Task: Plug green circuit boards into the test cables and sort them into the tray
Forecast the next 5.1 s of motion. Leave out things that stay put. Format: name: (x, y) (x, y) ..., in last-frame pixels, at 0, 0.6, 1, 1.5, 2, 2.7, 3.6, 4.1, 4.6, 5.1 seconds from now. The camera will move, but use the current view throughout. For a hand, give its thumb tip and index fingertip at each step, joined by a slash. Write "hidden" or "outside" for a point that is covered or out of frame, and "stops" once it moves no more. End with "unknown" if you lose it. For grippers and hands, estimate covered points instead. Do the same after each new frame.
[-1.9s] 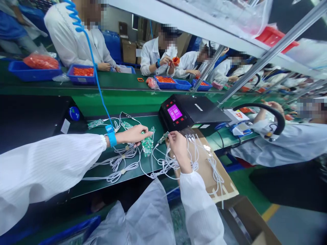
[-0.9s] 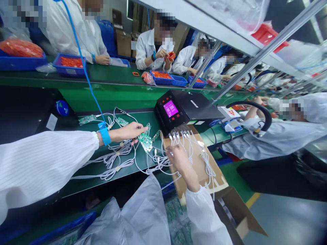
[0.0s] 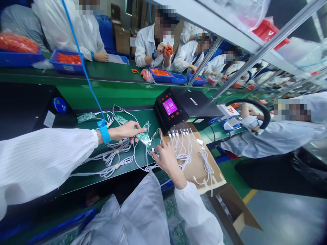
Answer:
bunch of green circuit boards: (144, 138) (146, 140) (146, 142) (148, 141) (147, 142) (147, 144) (153, 136) (163, 136) (171, 137) (172, 137)
white test cable: (158, 162) (155, 161) (157, 162) (156, 163) (156, 163) (156, 164) (158, 163) (173, 162) (187, 165) (185, 165)
left hand: (151, 132)/(141, 132) (153, 136)/(146, 135) (153, 138)/(145, 136) (153, 137)/(151, 135) (153, 137)/(151, 138) (154, 140)/(150, 141) (159, 140)/(151, 143) (167, 138)/(164, 138) (175, 139)/(176, 137) (175, 140)/(176, 136)
right hand: (152, 152)/(156, 152) (158, 149)/(157, 145) (155, 150)/(153, 146) (157, 152)/(152, 147) (157, 153)/(151, 148) (157, 153)/(151, 150) (160, 151)/(157, 146) (176, 143)/(173, 133) (185, 142)/(182, 136) (188, 143)/(184, 140)

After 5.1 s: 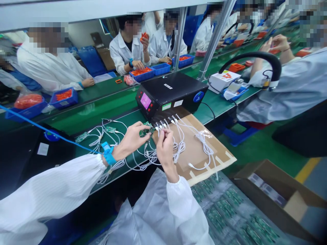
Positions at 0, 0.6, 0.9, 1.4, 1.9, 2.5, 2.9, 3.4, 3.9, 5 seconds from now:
bunch of green circuit boards: (146, 131) (146, 133) (146, 132) (147, 131) (148, 129) (150, 129) (149, 130) (130, 121) (97, 131) (120, 148)
white test cable: (151, 155) (150, 156) (150, 155) (151, 156) (151, 155) (150, 156) (151, 157) (154, 154) (156, 154) (157, 150)
white test cable: (180, 148) (180, 148) (180, 148) (180, 148) (180, 148) (180, 148) (180, 148) (180, 148) (180, 148) (168, 152)
left hand: (150, 133)/(151, 129) (150, 133)/(152, 130) (150, 133)/(152, 130) (150, 134)/(154, 132) (151, 132)/(153, 129) (153, 133)/(157, 132) (152, 133)/(155, 135) (132, 126)/(136, 122) (105, 131)/(106, 128) (124, 153)/(125, 142)
right hand: (162, 132)/(160, 130) (157, 132)/(154, 131) (156, 132)/(154, 131) (157, 132)/(154, 131) (156, 132)/(156, 130) (159, 131)/(157, 131) (157, 131)/(156, 130) (158, 126)/(158, 125) (159, 126)/(160, 126) (154, 163)/(154, 162)

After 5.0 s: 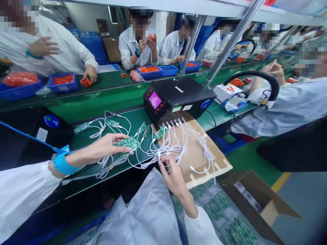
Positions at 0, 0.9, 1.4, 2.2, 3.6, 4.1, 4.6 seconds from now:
bunch of green circuit boards: (128, 144) (143, 155) (143, 156) (142, 159) (141, 167) (140, 151) (143, 147)
left hand: (134, 149)/(132, 138) (152, 161)/(151, 148) (152, 162)/(152, 152) (150, 165)/(150, 156) (151, 171)/(149, 164) (147, 156)/(140, 141) (150, 149)/(142, 139)
right hand: (160, 163)/(160, 162) (163, 166)/(158, 162) (161, 167)/(156, 164) (161, 170)/(155, 170) (159, 176)/(154, 177) (163, 170)/(162, 167) unknown

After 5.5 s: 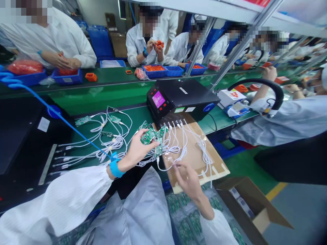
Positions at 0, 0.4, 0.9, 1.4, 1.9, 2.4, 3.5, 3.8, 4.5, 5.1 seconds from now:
bunch of green circuit boards: (149, 137) (162, 137) (165, 138) (163, 138) (162, 139) (163, 140) (166, 143) (168, 144) (164, 141) (158, 140)
green circuit board: (159, 150) (171, 150) (173, 151) (171, 150) hidden hidden hidden hidden hidden (170, 148)
white test cable: (168, 165) (168, 167) (168, 167) (166, 168) (165, 167) (165, 168) hidden hidden (178, 161) (182, 164)
left hand: (159, 142)/(151, 132) (173, 142)/(166, 134) (175, 144)/(168, 135) (173, 143)/(166, 136) (172, 143)/(165, 135) (171, 143)/(165, 136) (173, 148)/(169, 136) (175, 149)/(171, 138) (172, 144)/(166, 136) (164, 137)/(163, 135)
right hand: (174, 168)/(173, 166) (178, 148)/(175, 147) (179, 147)/(177, 145) (176, 147)/(174, 145) (174, 145)/(173, 144) (173, 144)/(172, 143) (172, 148)/(174, 143) (173, 148)/(176, 141) (158, 165)/(160, 164) (166, 165)/(167, 166)

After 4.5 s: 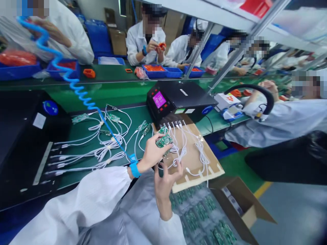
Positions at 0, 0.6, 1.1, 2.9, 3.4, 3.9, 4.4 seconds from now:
bunch of green circuit boards: (164, 141) (157, 140) (173, 150) (185, 157) (186, 158) (183, 156) (181, 155)
green circuit board: hidden (170, 148) (178, 146) stops
white test cable: (176, 161) (180, 164) (175, 169) stops
left hand: (172, 144)/(166, 137) (164, 137)/(162, 135) (179, 151)/(173, 147) (196, 163)/(190, 158) (189, 171)/(189, 165) (187, 167)/(186, 162) (188, 164)/(187, 159)
right hand: (157, 165)/(159, 164) (165, 165)/(165, 166) (189, 175)/(188, 172) (197, 172)/(194, 167) unknown

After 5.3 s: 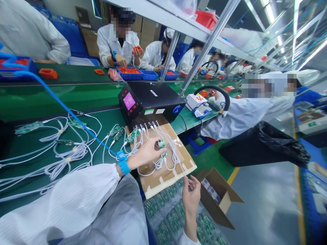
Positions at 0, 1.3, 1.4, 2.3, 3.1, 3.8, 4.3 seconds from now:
bunch of green circuit boards: (161, 144) (169, 146) (169, 146) (171, 148) (169, 148) (170, 150) (170, 152)
white test cable: (175, 155) (169, 165) (168, 165) (171, 161) (170, 161) (175, 157) (179, 153)
left hand: (166, 150)/(163, 147) (171, 147)/(172, 147) (171, 147)/(172, 147) (176, 148)/(180, 147) (175, 148)/(179, 150) (171, 147)/(175, 146) (155, 128)/(156, 123)
right hand: (186, 177)/(191, 176) (177, 147)/(176, 143) (177, 147)/(175, 143) (179, 149)/(179, 147) (178, 147)/(177, 146) (166, 165)/(163, 165) (171, 168)/(171, 167)

